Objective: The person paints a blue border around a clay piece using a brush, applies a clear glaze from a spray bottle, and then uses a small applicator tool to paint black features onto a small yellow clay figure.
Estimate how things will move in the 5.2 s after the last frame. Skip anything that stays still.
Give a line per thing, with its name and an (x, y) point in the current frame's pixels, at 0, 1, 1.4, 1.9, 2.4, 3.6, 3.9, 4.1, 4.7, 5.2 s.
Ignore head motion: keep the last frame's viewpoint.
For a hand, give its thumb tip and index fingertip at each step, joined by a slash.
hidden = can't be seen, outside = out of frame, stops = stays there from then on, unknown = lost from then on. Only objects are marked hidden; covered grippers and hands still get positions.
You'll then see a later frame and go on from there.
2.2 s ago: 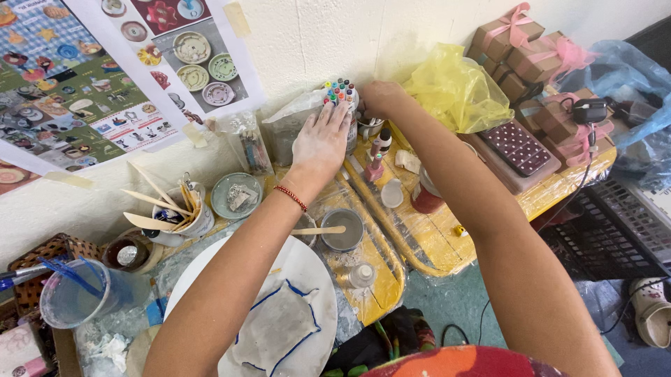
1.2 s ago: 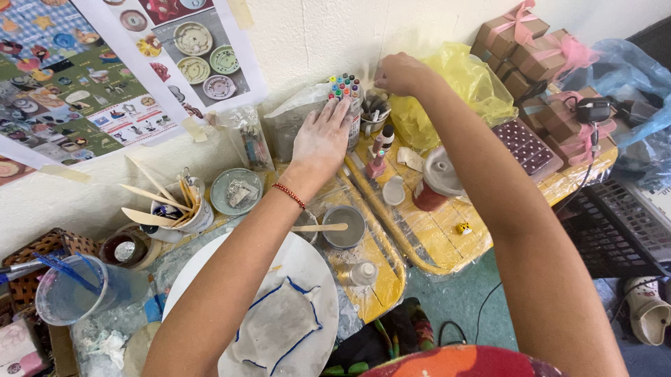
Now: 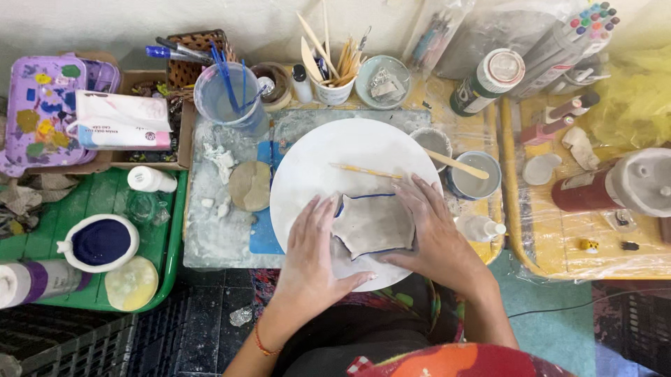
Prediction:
grey clay dish with blue rim: (373, 224) (371, 205) (347, 207) (363, 227) (367, 235) (360, 220) (353, 217) (353, 216) (349, 219) (347, 219)
left hand: (369, 276)/(330, 198) (344, 251)/(300, 189) (339, 227)/(343, 222) (349, 240)/(353, 235) (347, 236)/(348, 250) (333, 236)/(336, 203) (313, 250)/(314, 211) (318, 260)/(310, 214) (336, 278)/(293, 219) (343, 259)/(287, 209)
right hand: (380, 260)/(397, 188) (357, 237)/(401, 197) (337, 251)/(385, 208) (380, 235)/(382, 224) (384, 227)/(381, 217) (383, 219)/(390, 184) (378, 216)/(382, 187) (373, 213)/(376, 186) (386, 197)/(390, 175) (380, 193)/(389, 171)

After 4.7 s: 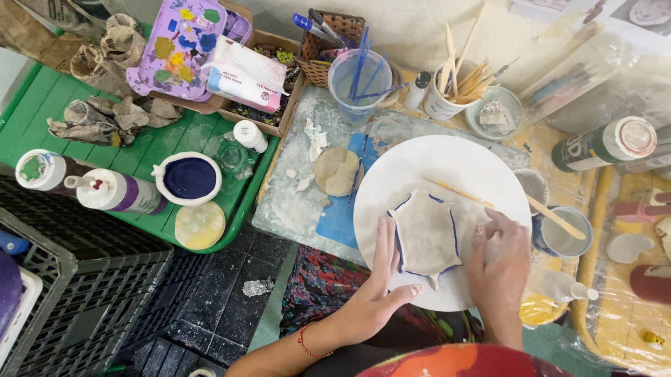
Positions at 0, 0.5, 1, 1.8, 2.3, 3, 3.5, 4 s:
grey clay dish with blue rim: (426, 236) (426, 236) (425, 234) (424, 244) (424, 244) (412, 240) (470, 295) outside
pointed wooden sculpting stick: (458, 192) (458, 192) (458, 192) (450, 205) (467, 199) (471, 217) stops
left hand: (415, 290)/(382, 218) (423, 274)/(387, 207) (418, 269)/(390, 210) (400, 282)/(402, 212) (411, 296)/(408, 215) (420, 284)/(407, 217) (485, 337)/(498, 297) outside
right hand: (477, 228)/(490, 208) (471, 222)/(489, 204) (497, 223)/(502, 220) (476, 231)/(482, 212) (488, 229)/(495, 227) (446, 254)/(451, 236) (513, 324)/(531, 301) outside

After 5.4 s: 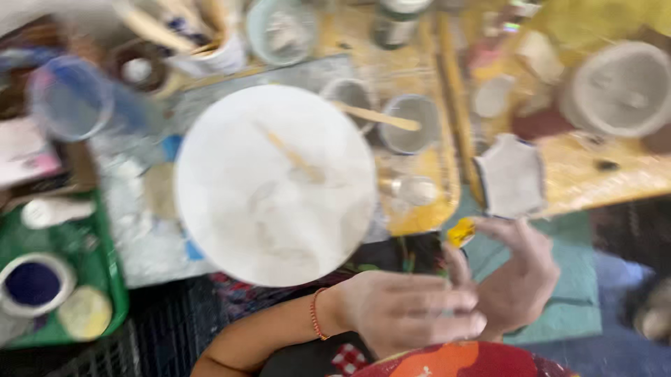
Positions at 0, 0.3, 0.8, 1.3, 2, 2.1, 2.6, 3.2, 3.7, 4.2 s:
small yellow clay figure: (460, 231) (313, 223) (277, 240) stops
clear glass nail polish bottle: hidden hidden hidden (546, 132) (442, 278) (411, 286) (426, 316) (399, 333) (387, 316) (378, 306)
silver nail polish cap with brush: hidden hidden hidden (550, 123) (493, 275) (465, 275) (467, 305) (447, 315) (433, 297) (427, 285)
left hand: (445, 326)/(473, 323) (290, 253)/(288, 249) (260, 264)/(233, 265) (273, 277)/(255, 271) (350, 318)/(333, 276) (348, 313)/(335, 271) (353, 321)/(352, 287) (330, 348)/(328, 304) (331, 332)/(313, 290) (324, 320)/(305, 280)
right hand: (441, 237)/(512, 228) (324, 239)/(325, 206) (520, 231)/(540, 227) (529, 124)/(557, 107) (405, 251)/(424, 228) (387, 279)/(407, 252) (380, 300)/(406, 290) (399, 321)/(395, 290) (358, 316)/(366, 276) (353, 304)/(354, 278)

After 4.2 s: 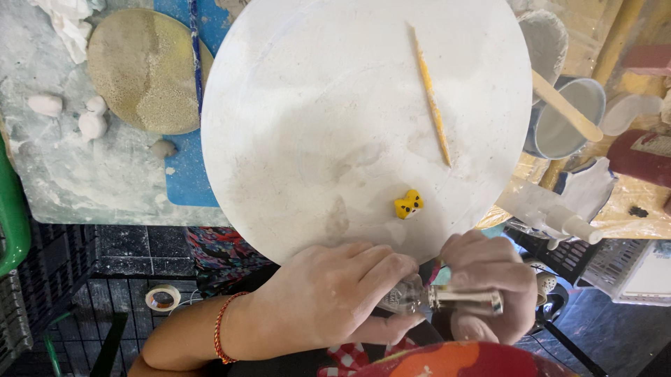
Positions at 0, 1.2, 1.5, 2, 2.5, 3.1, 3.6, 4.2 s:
clear glass nail polish bottle: (404, 296) (364, 274) (365, 267) (372, 262) (382, 266) (372, 267) stops
silver nail polish cap with brush: (467, 299) (471, 231) (467, 227) (472, 232) (498, 231) (475, 219) (479, 221) (489, 232)
left hand: (414, 327)/(405, 266) (378, 250)/(365, 236) (383, 246)/(363, 227) (392, 241)/(367, 221) (396, 230)/(377, 219) (389, 222)/(371, 227) (383, 222)/(369, 229) (391, 223)/(371, 226)
right hand: (452, 321)/(464, 290) (465, 232)/(470, 216) (461, 225)/(467, 213) (468, 230)/(470, 218) (502, 241)/(498, 214) (474, 229)/(474, 207) (478, 227)/(475, 207) (496, 236)/(493, 218)

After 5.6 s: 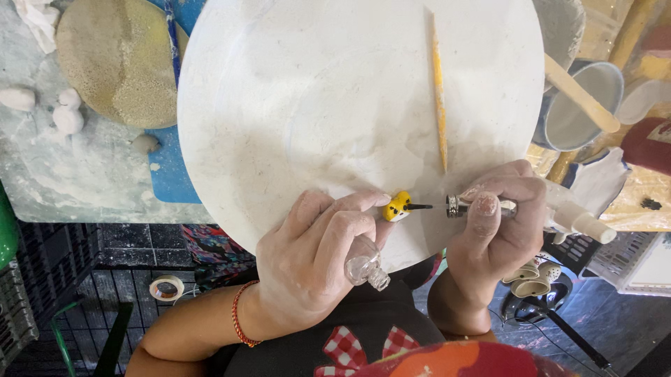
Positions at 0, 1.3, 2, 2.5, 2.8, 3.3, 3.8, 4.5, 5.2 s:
silver nail polish cap with brush: (480, 207) (480, 205) (481, 206) (486, 214) (478, 211) (480, 218) (474, 221) stops
right hand: (488, 193)/(477, 196) (480, 195)/(476, 193) (482, 196)/(478, 195) (500, 211)/(490, 202) (482, 209)/(479, 201) (493, 220)/(490, 206) (475, 215)/(485, 209) (469, 219)/(484, 212) (475, 212)/(488, 211)

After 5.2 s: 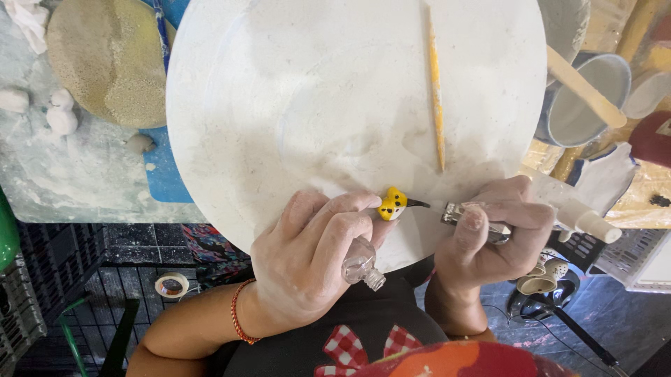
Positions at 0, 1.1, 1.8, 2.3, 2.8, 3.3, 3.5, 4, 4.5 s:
silver nail polish cap with brush: (476, 222) (501, 275) (474, 254) (456, 245) (455, 246) (459, 246) stops
left hand: (390, 215)/(362, 221) (384, 222)/(360, 226) (387, 228)/(361, 223) (381, 231)/(360, 229) stops
right hand: (475, 211)/(490, 210) (484, 289)/(511, 262) (462, 266)/(484, 236) (436, 252)/(461, 224) (436, 255)/(459, 226) (440, 257)/(465, 227) (448, 259)/(471, 227) (441, 252)/(468, 221) (445, 252)/(472, 221)

